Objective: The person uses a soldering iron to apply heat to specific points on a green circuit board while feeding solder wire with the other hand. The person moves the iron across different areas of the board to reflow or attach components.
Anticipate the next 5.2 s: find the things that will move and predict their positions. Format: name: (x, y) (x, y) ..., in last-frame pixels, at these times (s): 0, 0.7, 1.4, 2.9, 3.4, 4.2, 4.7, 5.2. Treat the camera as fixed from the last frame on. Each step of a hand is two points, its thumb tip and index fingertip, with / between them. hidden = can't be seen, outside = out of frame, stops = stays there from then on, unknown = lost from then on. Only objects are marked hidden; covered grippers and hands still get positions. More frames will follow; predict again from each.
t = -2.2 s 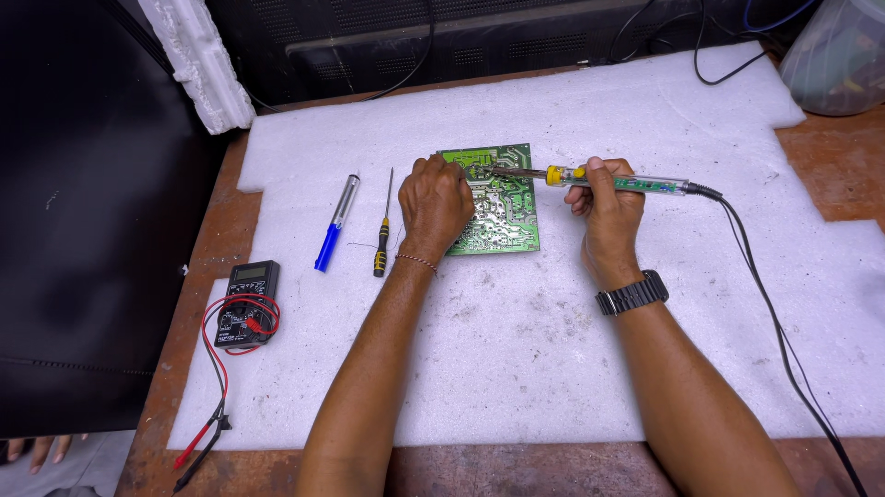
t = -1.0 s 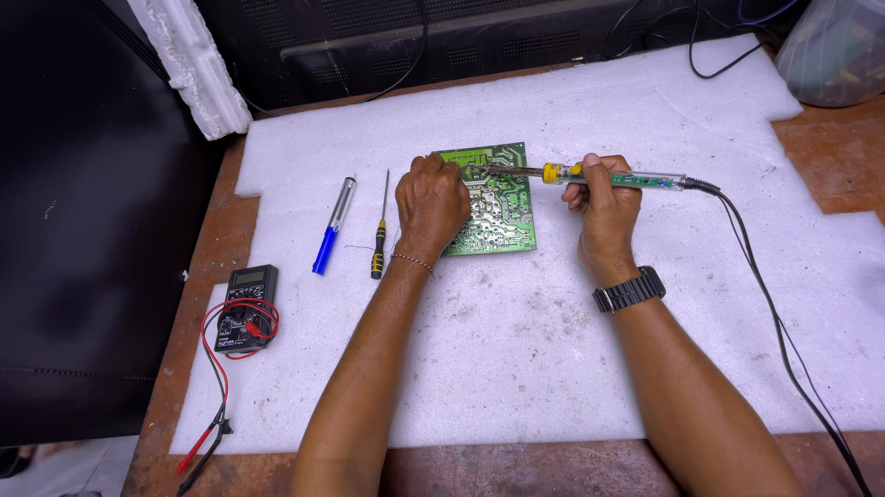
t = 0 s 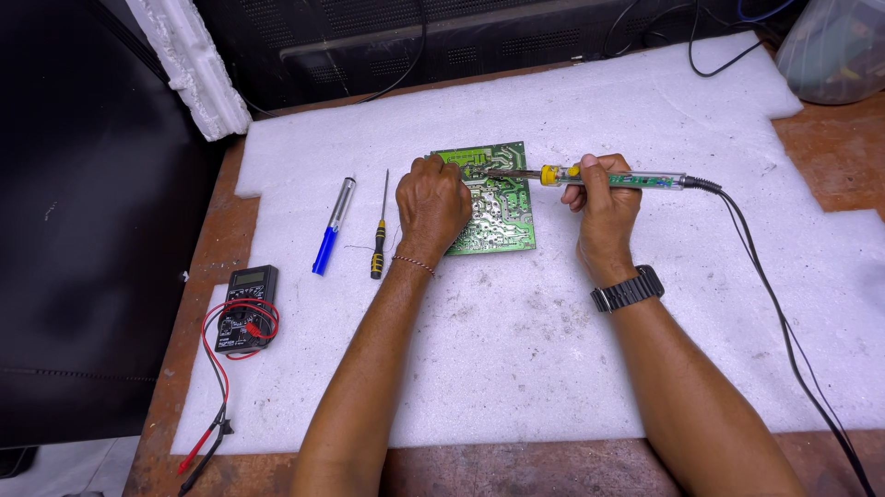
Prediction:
soldering iron with clear handle and yellow collar: (586, 177) (583, 178) (605, 173) (593, 172) (594, 174) (596, 175) (589, 179) (577, 183)
thin solder wire: (465, 173) (465, 172) (472, 163) (479, 160) (479, 162) (476, 166) (437, 193) (438, 196)
left hand: (456, 187)/(454, 186) (454, 186)/(454, 185) (459, 177)/(460, 174) (470, 176)/(470, 171) (469, 176)/(469, 171) (464, 180)/(467, 177) (424, 194)/(430, 195) (421, 196)/(426, 202)
right hand: (589, 154)/(582, 172) (585, 154)/(579, 173) (611, 149)/(600, 166) (599, 150)/(588, 167) (597, 151)/(589, 169) (602, 151)/(593, 168) (593, 157)/(588, 175) (580, 162)/(579, 176)

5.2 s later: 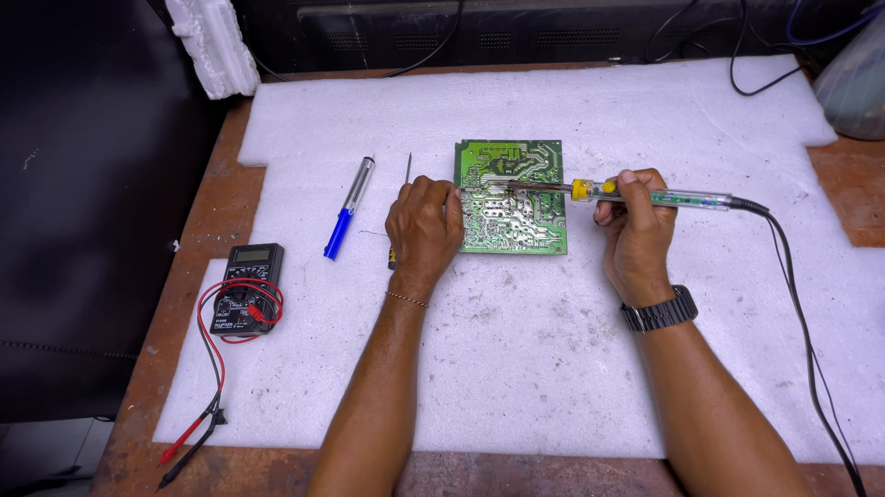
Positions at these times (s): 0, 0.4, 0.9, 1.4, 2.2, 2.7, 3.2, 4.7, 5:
soldering iron with clear handle and yellow collar: (619, 193) (614, 196) (609, 198) (607, 198) (601, 200) stops
left hand: (451, 189)/(453, 195) (465, 198)/(461, 205) (462, 199)/(459, 205) (461, 198)/(458, 203) (459, 196)/(458, 198) (459, 195)/(458, 198) (460, 196)/(459, 197) (460, 193)/(460, 197) (469, 191)/(468, 197)
right hand: (626, 172)/(622, 187) (619, 175)/(616, 191) (614, 176)/(610, 192) (612, 176)/(607, 191) (605, 180)/(599, 192) stops

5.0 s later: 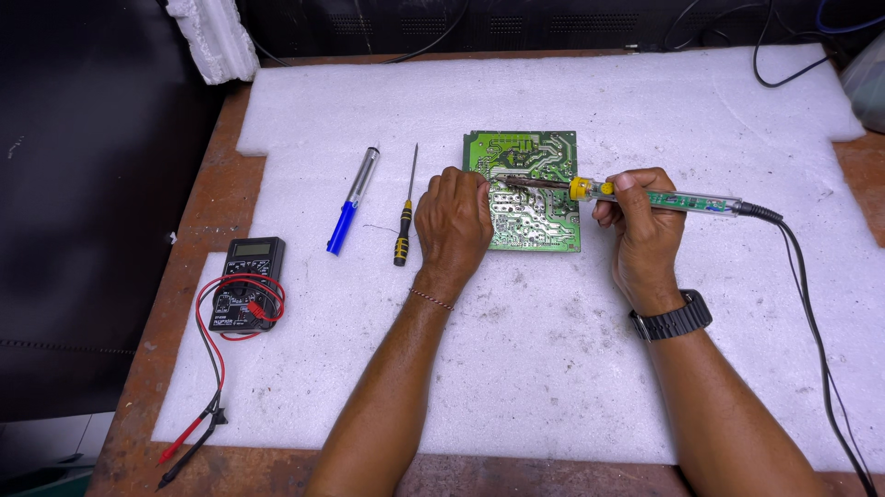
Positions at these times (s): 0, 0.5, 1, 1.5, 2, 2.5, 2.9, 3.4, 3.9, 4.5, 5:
soldering iron with clear handle and yellow collar: (619, 193) (620, 193) (621, 195) (663, 196) (655, 199) (644, 200) (638, 201) (636, 206) (637, 208) (645, 206) (641, 200)
thin solder wire: (491, 181) (497, 182) (502, 182) (506, 190) (502, 190) (502, 192) (501, 193) (504, 194) (508, 191) (494, 186) (485, 184)
left hand: (482, 183)/(481, 189) (490, 189)/(497, 187) (490, 183)/(501, 182) (490, 196)/(499, 193) (483, 193)/(494, 191) (484, 195)/(494, 193) (484, 196)/(494, 193) (487, 195)/(498, 193) (491, 199)/(502, 195) (471, 191)/(481, 189) (466, 191)/(470, 191)
right hand: (623, 172)/(615, 182) (623, 173)/(617, 183) (625, 173)/(614, 183) (680, 170)/(665, 189) (665, 168)/(658, 190) (652, 168)/(647, 192) (642, 171)/(641, 192) (643, 176)/(640, 201) (643, 175)/(637, 203) (656, 170)/(648, 202) (654, 168)/(642, 191)

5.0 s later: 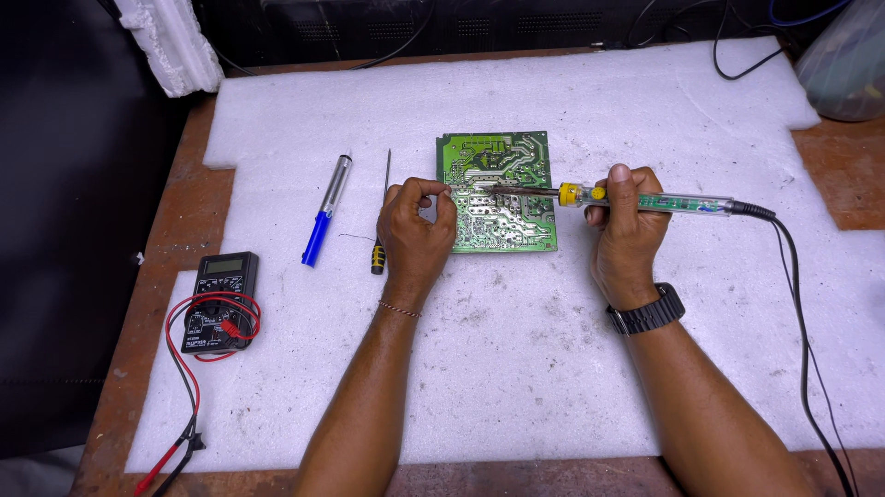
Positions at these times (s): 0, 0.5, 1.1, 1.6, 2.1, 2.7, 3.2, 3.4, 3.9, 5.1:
soldering iron with clear handle and yellow collar: (611, 197) (608, 197) (606, 197) (606, 198) (605, 197) (590, 198) stops
right hand: (621, 166)/(612, 189) (618, 165)/(606, 186) (615, 167)/(606, 187) (615, 167)/(605, 187) (613, 168)/(604, 187) (594, 169)/(586, 188) (587, 175)/(582, 191) (587, 175)/(582, 190) (590, 175)/(585, 190) (596, 173)/(589, 188)

